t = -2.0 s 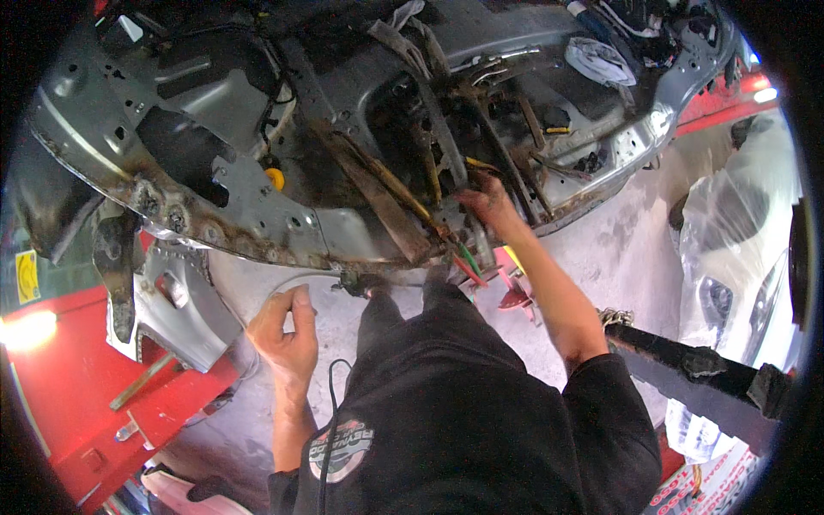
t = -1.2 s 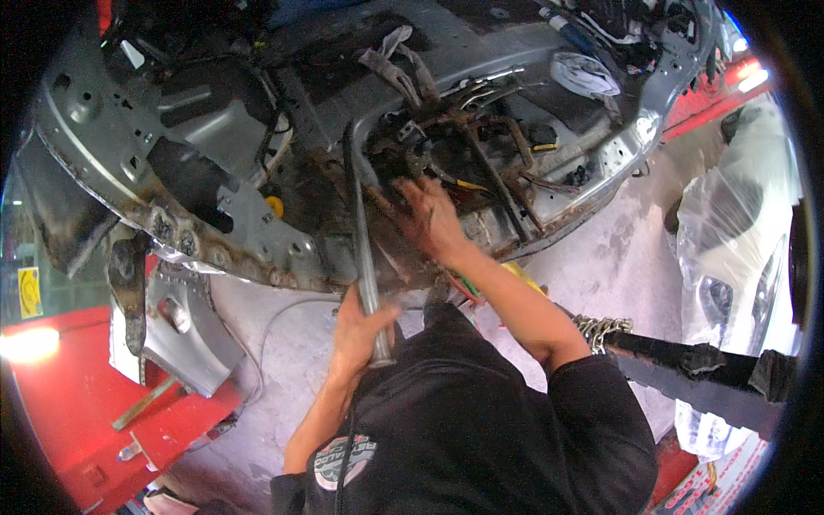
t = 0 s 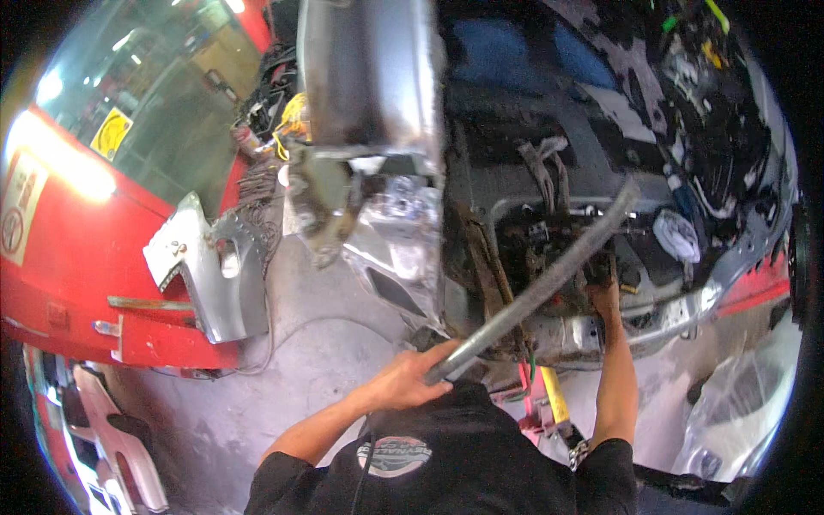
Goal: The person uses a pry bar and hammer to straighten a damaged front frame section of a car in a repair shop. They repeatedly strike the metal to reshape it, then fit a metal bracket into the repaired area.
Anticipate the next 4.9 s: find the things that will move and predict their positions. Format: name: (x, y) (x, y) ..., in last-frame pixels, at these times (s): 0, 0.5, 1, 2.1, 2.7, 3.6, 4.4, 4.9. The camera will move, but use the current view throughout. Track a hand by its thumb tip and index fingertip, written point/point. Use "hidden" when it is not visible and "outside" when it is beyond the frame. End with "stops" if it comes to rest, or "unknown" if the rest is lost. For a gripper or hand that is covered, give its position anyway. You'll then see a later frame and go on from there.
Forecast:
long curved steel pry bar: (541, 291) (527, 351) (497, 409) (496, 348) (495, 375) (383, 409) (313, 318) (314, 389)
ball-peen hammer: (577, 281) (577, 281) (577, 281) (577, 281) (579, 260) (495, 427) (253, 453) (219, 475)
left hand: (449, 388)/(457, 340) (384, 385)/(415, 348) (364, 376)/(398, 355) (389, 362)/(394, 349) (384, 390)/(384, 377) (293, 335)/(307, 320) (264, 410)/(282, 407) (236, 442)/(258, 458)
right hand: (599, 274)/(591, 269) (586, 302)/(597, 291) (543, 335)/(556, 319) (521, 352)/(531, 340) (579, 300)/(583, 297) (454, 429)/(462, 435) (268, 437)/(302, 449) (234, 471)/(237, 487)

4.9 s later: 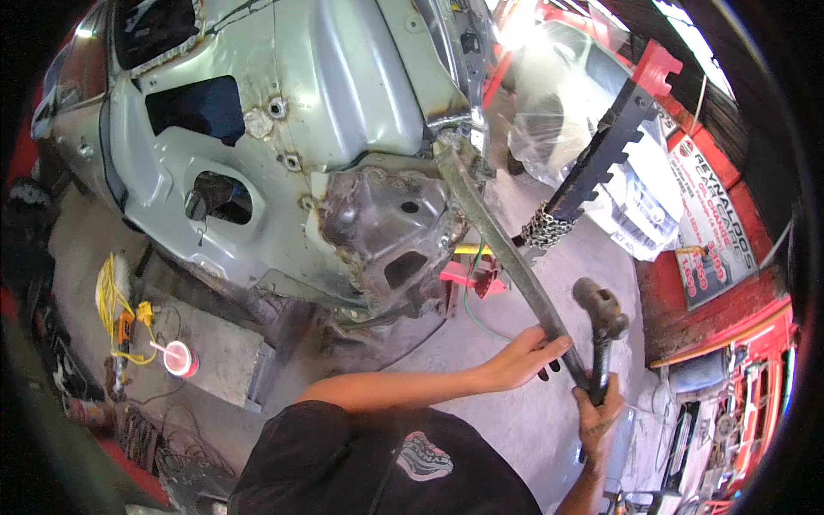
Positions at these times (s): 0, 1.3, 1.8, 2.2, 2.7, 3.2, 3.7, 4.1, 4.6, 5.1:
long curved steel pry bar: (518, 267) (548, 214) (636, 159) (638, 118) (556, 159) (540, 161) (547, 160) (544, 166) (543, 167) (532, 155)
ball-peen hammer: (603, 345) (646, 234) (666, 322) (523, 323) (483, 304) (414, 298) (412, 296) (421, 299) (447, 301) (483, 227)
left hand: (568, 339)/(566, 349) (597, 258)/(604, 249) (622, 181)/(627, 160) (636, 150)/(626, 137) (645, 192)/(650, 172) (642, 187)/(649, 171) (663, 207)/(671, 189) (650, 203)/(656, 184) (634, 197)/(642, 181) (636, 178)/(635, 160)
right hand: (578, 392)/(592, 382) (657, 302)/(673, 283) (607, 341)/(620, 326) (493, 358)/(503, 358) (457, 343)/(479, 335) (479, 285)/(492, 274) (444, 326)/(460, 315) (444, 330)/(463, 319) (465, 331)/(482, 313) (489, 262)/(509, 257)

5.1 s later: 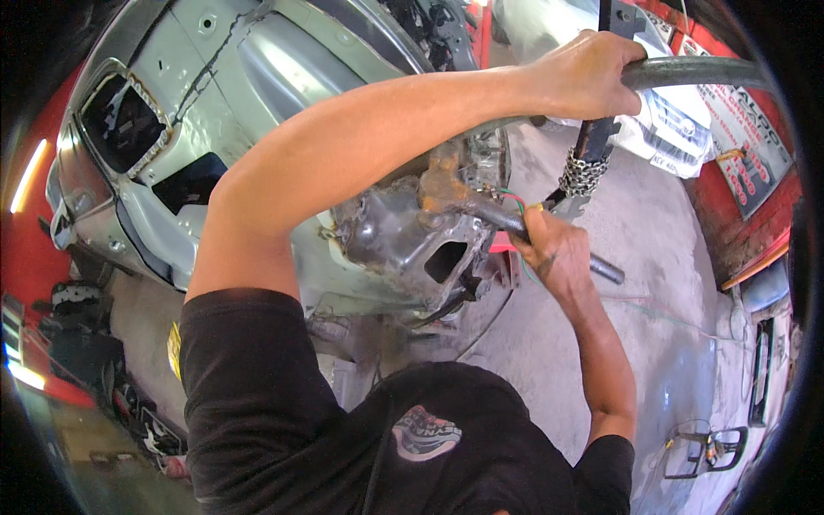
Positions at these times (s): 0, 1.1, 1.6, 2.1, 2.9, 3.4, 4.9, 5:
long curved steel pry bar: (515, 121) (657, 79) (645, 104) (635, 79) (638, 88) (627, 94) (439, 163) (430, 163)
ball-peen hammer: (489, 212) (437, 296) (449, 289) (479, 208) (443, 249) (424, 309) (552, 228) (554, 226)
left hand: (633, 110)/(627, 87) (652, 110)/(655, 90) (635, 133)/(633, 111) (630, 110)/(624, 86) (629, 122)/(626, 101) (620, 124)/(630, 102) (414, 197)/(390, 129) (403, 204)/(377, 136)
right hand: (514, 240)/(531, 230) (476, 307)/(488, 289) (485, 303)/(500, 289) (502, 238)/(517, 225) (479, 260)/(495, 246) (457, 307)/(466, 295) (533, 274)/(535, 282) (535, 268)/(536, 278)

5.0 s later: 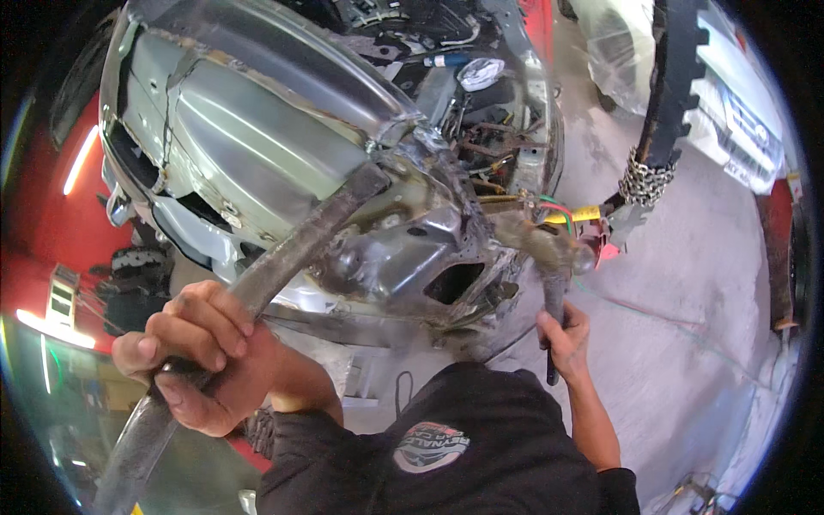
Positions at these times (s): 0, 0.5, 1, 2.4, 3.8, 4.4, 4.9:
long curved steel pry bar: (251, 294) (255, 352) (286, 441) (294, 478) (449, 395) (477, 137) (537, 92)
ball-peen hammer: (554, 283) (554, 188) (536, 184) (490, 166) (504, 177) stops
left hand: (163, 389)/(141, 336) (171, 380)/(163, 363) (522, 437)/(465, 377) unknown
right hand: (538, 315)/(542, 323) (553, 214)/(556, 224) (546, 199)/(546, 198) (517, 178)/(502, 166) (566, 283)/(535, 259) (554, 229)/(540, 206) (538, 157)/(535, 146)

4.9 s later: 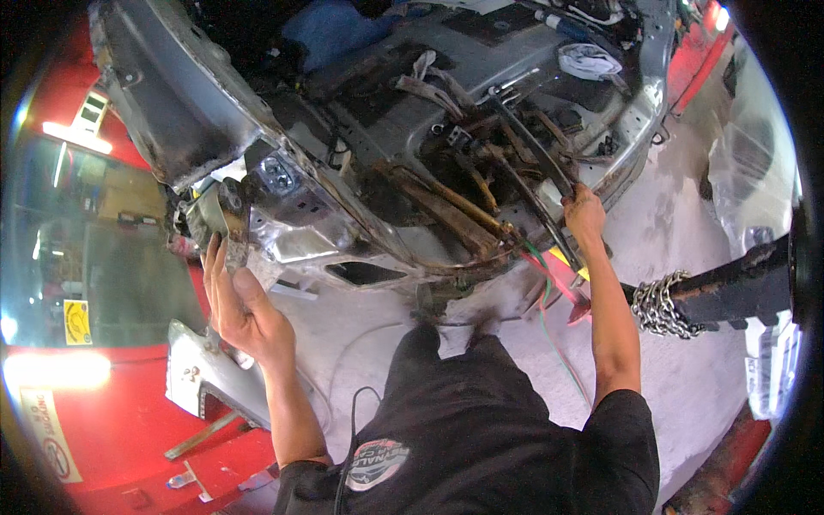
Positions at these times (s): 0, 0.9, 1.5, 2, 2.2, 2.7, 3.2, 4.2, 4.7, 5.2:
long curved steel pry bar: (547, 165) (510, 151) stops
bent metal bracket with holes: (458, 136) (460, 135) (460, 134) (441, 133) (444, 109) (466, 114) (472, 194) (456, 237) (339, 243) (270, 213)
left hand: (235, 269)/(227, 246) (263, 294)/(252, 250) (247, 281)/(243, 260) (240, 294)/(232, 272) (246, 275)/(239, 254) (275, 321)/(220, 317) (417, 191)/(427, 170) (431, 259)/(389, 207) (328, 311)/(305, 272) (276, 297)/(246, 283)
right hand: (566, 201)/(575, 187) (465, 134)/(466, 132) (450, 124)/(452, 124) (444, 119)/(442, 113) (461, 107)/(452, 92) (480, 121)/(476, 120) (507, 148)/(499, 144) (517, 222)/(491, 161) (407, 245)/(378, 185) (316, 180)/(301, 153)

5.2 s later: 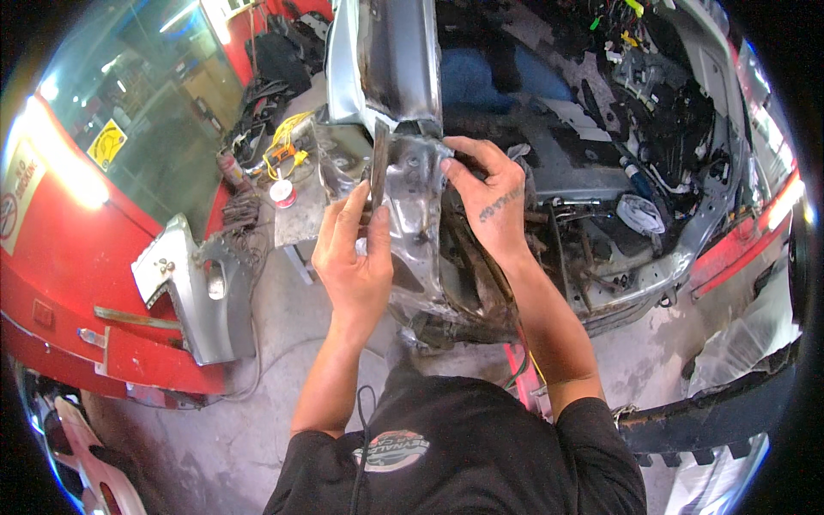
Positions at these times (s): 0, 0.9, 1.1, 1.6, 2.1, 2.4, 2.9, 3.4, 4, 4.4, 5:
left hand: (377, 212)/(364, 189) (378, 195)/(372, 190) (380, 193)/(375, 187) (380, 187)/(372, 186) (374, 192)/(370, 191) (379, 192)/(372, 192) (379, 214)/(372, 205) (385, 221)/(387, 217) (378, 225)/(384, 218) (385, 229)/(386, 213) (376, 217)/(385, 217)
right hand: (447, 166)/(450, 145) (450, 144)/(448, 126) (454, 138)/(450, 125) (452, 138)/(450, 127) (449, 144)/(450, 134) (449, 146)/(452, 136) (446, 169)/(451, 160) (449, 179)/(453, 165) stops

